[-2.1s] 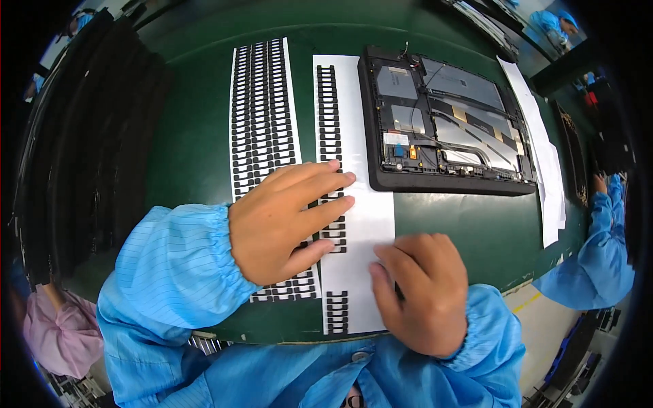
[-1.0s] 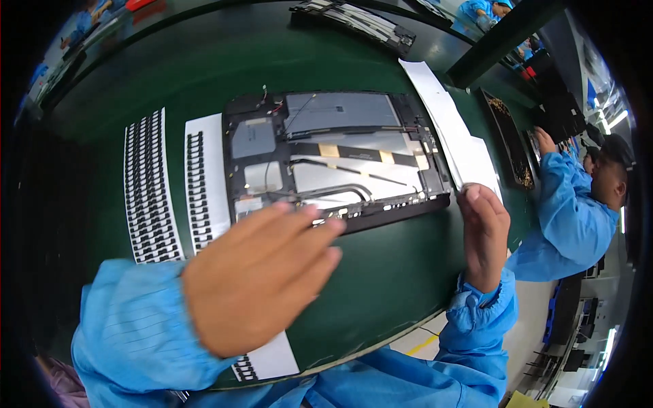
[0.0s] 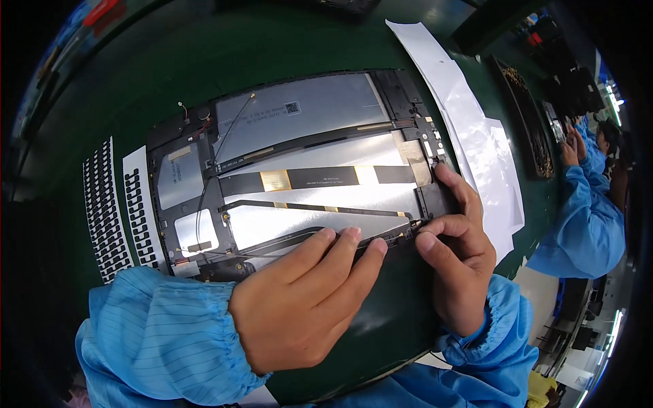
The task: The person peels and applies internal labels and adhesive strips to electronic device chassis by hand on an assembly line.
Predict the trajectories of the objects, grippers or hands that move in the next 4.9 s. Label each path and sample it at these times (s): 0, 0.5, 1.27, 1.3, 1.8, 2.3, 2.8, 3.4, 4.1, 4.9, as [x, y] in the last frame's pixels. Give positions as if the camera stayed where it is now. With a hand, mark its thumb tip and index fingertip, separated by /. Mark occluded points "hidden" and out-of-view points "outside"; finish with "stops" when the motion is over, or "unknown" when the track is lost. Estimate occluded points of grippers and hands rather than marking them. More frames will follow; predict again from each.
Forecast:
left hand: [339, 293]/[363, 267] [366, 296]/[383, 267] [366, 291]/[380, 267] [366, 291]/[379, 266] [349, 296]/[391, 262] [229, 271]/[172, 195] unknown

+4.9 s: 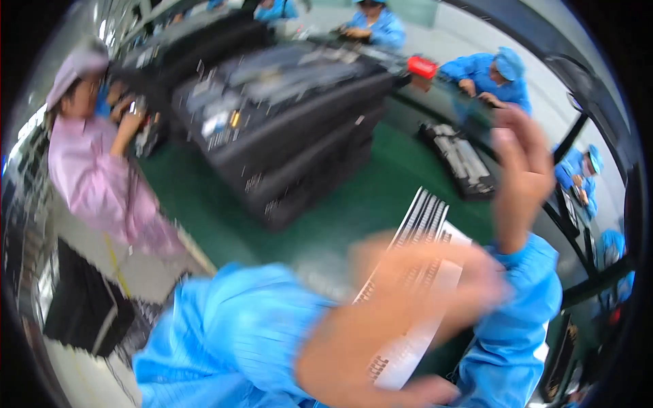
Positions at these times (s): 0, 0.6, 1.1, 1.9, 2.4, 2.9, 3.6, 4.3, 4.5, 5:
black tablet chassis on foam pad: [459, 160] [459, 160] [459, 154] [467, 166] [470, 172] [480, 182] [471, 179] [507, 153] [538, 166] [491, 331]
full sheet of black adhesive strips: [416, 230] [416, 230] [416, 230] [416, 230] [416, 230] [416, 230] [416, 230] [416, 230] [427, 279] [409, 264]
left hand: [404, 398]/[480, 286] [478, 138]/[468, 114] [437, 132]/[414, 109] [446, 131]/[419, 105] [453, 145]/[432, 128] [487, 245]/[504, 224] [365, 92]/[373, 71] [413, 272]/[449, 240] [382, 318]/[421, 281] [382, 333]/[424, 312]
right hand: [502, 133]/[507, 107] [513, 202]/[516, 198] [495, 188]/[499, 192] [485, 189]/[500, 192] [506, 188]/[503, 196] [517, 198]/[512, 197] [509, 190]/[505, 188] [545, 181]/[541, 177] [584, 202]/[579, 192] [543, 372]/[538, 360]

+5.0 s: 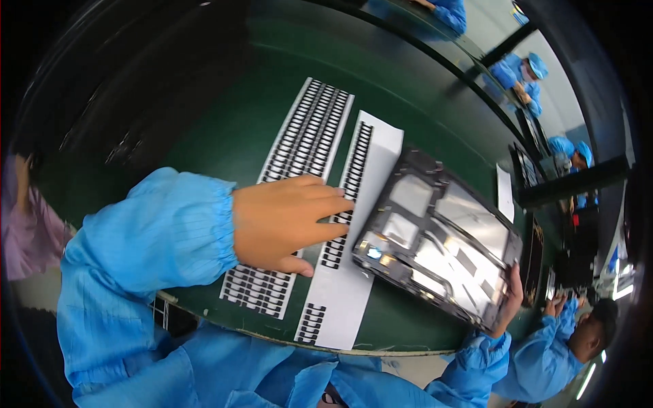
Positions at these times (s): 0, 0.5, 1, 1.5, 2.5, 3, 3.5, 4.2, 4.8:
black tablet chassis on foam pad: [441, 238] [438, 231] [441, 240] [444, 249] [482, 159] outside hidden [126, 5] [123, 18]
full sheet of black adhesive strips: [293, 178] [282, 230] stops
left hand: [300, 272]/[344, 232] [351, 251]/[412, 184] [414, 202]/[418, 171] [385, 219]/[419, 180] [469, 88]/[434, 32] unknown
right hand: [515, 275]/[504, 261] [486, 273]/[507, 248] [399, 295]/[446, 241] [425, 333]/[434, 328] [517, 253]/[507, 228] [578, 137]/[533, 52] unknown

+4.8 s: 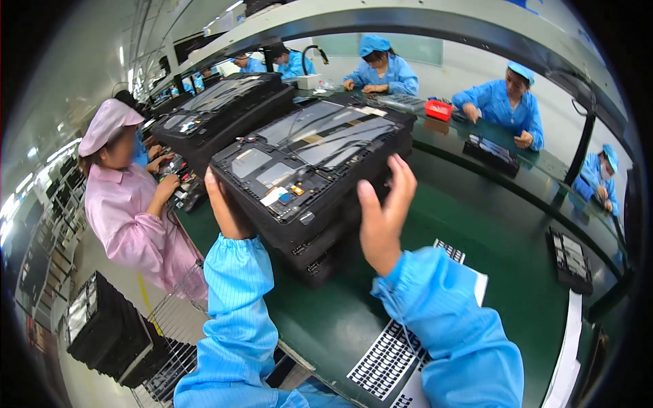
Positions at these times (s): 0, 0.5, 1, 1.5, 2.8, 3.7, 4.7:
black tablet chassis on foam pad: [311, 155] [318, 148] [319, 149] [326, 152] hidden hidden hidden
black tablet chassis with silver panels: [571, 260] [571, 260] [571, 260] [571, 260] [571, 260] [551, 249] [558, 310]
full sheet of black adhesive strips: [393, 347] [393, 347] [393, 347] [393, 347] [383, 318] hidden [385, 289]
mostly empty white adhesive strip sheet: [420, 375] [420, 375] [420, 375] [420, 375] [432, 344] [412, 352] [412, 352]
stack of chassis on black foam pads: [316, 230] [320, 224] [321, 231] [323, 231] [329, 193] stops
left hand: [206, 175]/[224, 155] [222, 196]/[237, 187] unknown
right hand: [358, 187]/[393, 160] [427, 149]/[429, 146] [415, 142]/[402, 151] [416, 161]/[402, 163] [442, 375]/[453, 339] [570, 270]/[571, 272] [549, 359]/[560, 345]

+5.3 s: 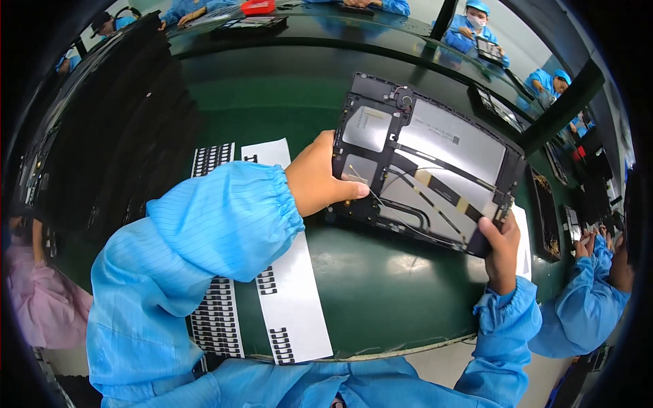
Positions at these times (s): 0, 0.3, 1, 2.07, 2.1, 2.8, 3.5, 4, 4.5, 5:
black tablet chassis with silver panels: [423, 168] [425, 203] [380, 210] stops
mostly empty white adhesive strip sheet: [286, 260] [286, 260] [303, 249] [279, 217] stops
left hand: [359, 184]/[348, 141] [282, 234]/[279, 184] [283, 214]/[285, 180] [320, 263]/[347, 238] [329, 280]/[355, 261] [332, 284]/[348, 276] [354, 290]/[364, 280] [352, 290]/[362, 281] [347, 285]/[363, 274] [258, 263]/[286, 224]
right hand: [482, 219]/[484, 199] [494, 234]/[484, 223] [320, 159]/[319, 154] [426, 268]/[425, 263] [417, 268]/[415, 263] [404, 275]/[404, 267] [407, 281]/[410, 266] [401, 283]/[403, 266] [399, 283]/[397, 263] [288, 303]/[285, 290]

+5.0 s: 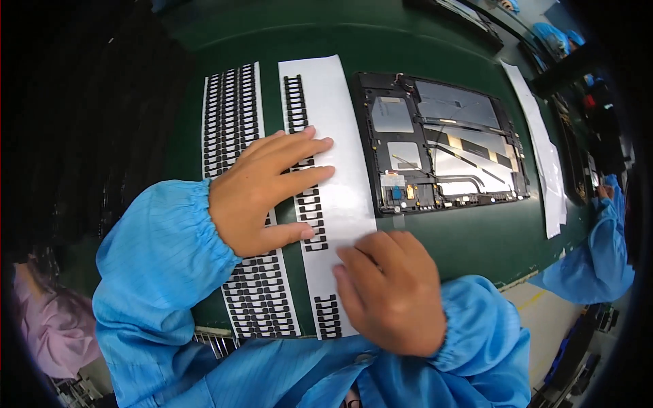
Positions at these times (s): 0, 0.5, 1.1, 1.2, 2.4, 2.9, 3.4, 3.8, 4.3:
black tablet chassis with silver panels: [441, 143] [441, 143] [441, 143] [441, 143] [439, 145] [438, 145] [429, 139] [427, 149] [418, 145]
left hand: [298, 229]/[330, 173] [297, 223]/[321, 163] [419, 236]/[454, 207] [436, 240]/[462, 217] [461, 234]/[471, 224] [460, 233]/[466, 224] [460, 229]/[475, 217] [325, 195]/[354, 124] [329, 229]/[319, 130]
right hand: [350, 274]/[348, 260] [317, 274]/[325, 272] [536, 194]/[533, 191] [526, 205]/[524, 202] [499, 221]/[504, 213] [498, 225]/[506, 210] [498, 218]/[504, 207] [508, 205]/[522, 175] [497, 190]/[514, 162]

